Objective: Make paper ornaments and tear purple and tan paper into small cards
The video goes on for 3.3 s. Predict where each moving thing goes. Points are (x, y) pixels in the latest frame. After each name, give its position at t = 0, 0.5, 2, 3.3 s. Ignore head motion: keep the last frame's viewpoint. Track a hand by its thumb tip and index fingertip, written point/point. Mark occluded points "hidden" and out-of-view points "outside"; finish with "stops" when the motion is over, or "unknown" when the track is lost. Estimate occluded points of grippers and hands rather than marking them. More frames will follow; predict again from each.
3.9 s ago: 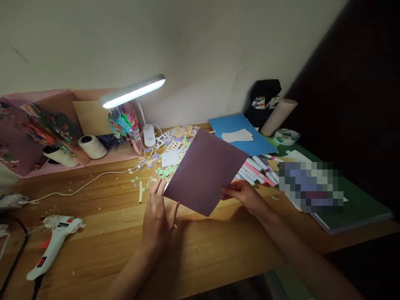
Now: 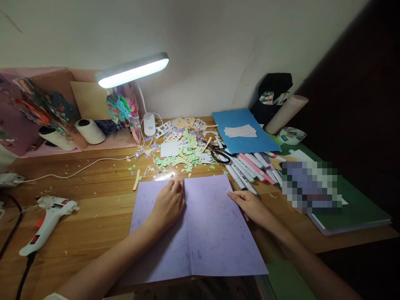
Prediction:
purple paper half-sheet: (159, 230) (159, 229) (158, 216) (165, 196)
purple paper half-sheet: (222, 226) (221, 234) (217, 212) (204, 197)
right hand: (227, 193)/(237, 206) (229, 202)/(235, 218) (228, 203)/(224, 195) (306, 208)/(297, 197)

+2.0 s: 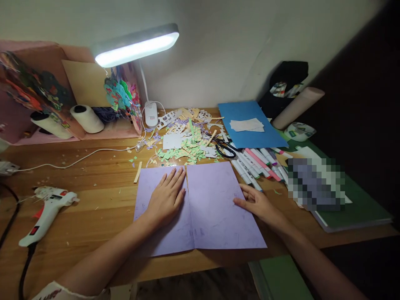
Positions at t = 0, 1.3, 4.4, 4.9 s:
purple paper half-sheet: (162, 211) (169, 191) stops
purple paper half-sheet: (221, 207) (208, 191) (219, 186) (187, 178)
left hand: (183, 189)/(186, 172) (188, 196)/(192, 177) unknown
right hand: (234, 198)/(229, 190) (315, 207)/(306, 195) (251, 199)/(246, 195) (350, 212)/(351, 205)

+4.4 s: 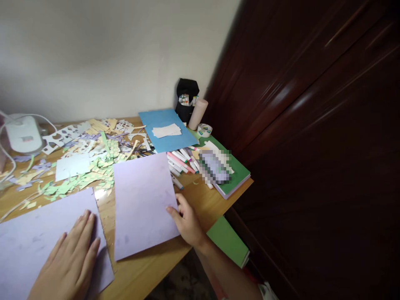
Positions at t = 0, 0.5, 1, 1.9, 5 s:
purple paper half-sheet: (145, 204) (101, 212) stops
right hand: (168, 207)/(167, 203) (228, 186)/(227, 180) (230, 187)/(230, 182) (226, 178)/(218, 172) (236, 182)/(230, 181)

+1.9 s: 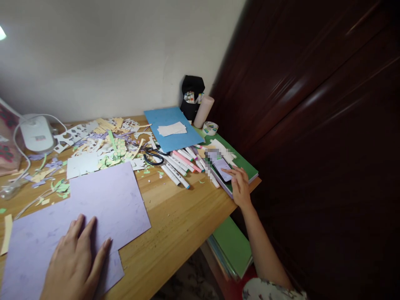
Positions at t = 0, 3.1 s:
right hand: (233, 177)/(225, 171) (244, 181)/(237, 180)

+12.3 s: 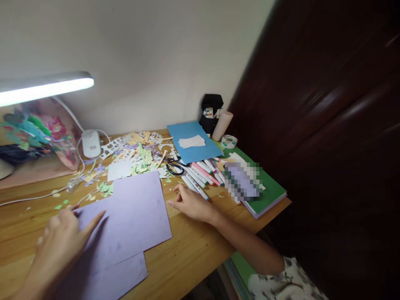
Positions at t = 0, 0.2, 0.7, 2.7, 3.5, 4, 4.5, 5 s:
purple paper half-sheet: (100, 258) (100, 258) (82, 262) (133, 219) (126, 237) (130, 239) (135, 253) (135, 255)
right hand: (169, 202)/(173, 192) (161, 196)/(166, 186) (157, 200)/(157, 195) (171, 194)/(162, 194) (141, 229)/(148, 210) (143, 219)/(146, 214) (145, 215)/(148, 216) (150, 205)/(154, 219)

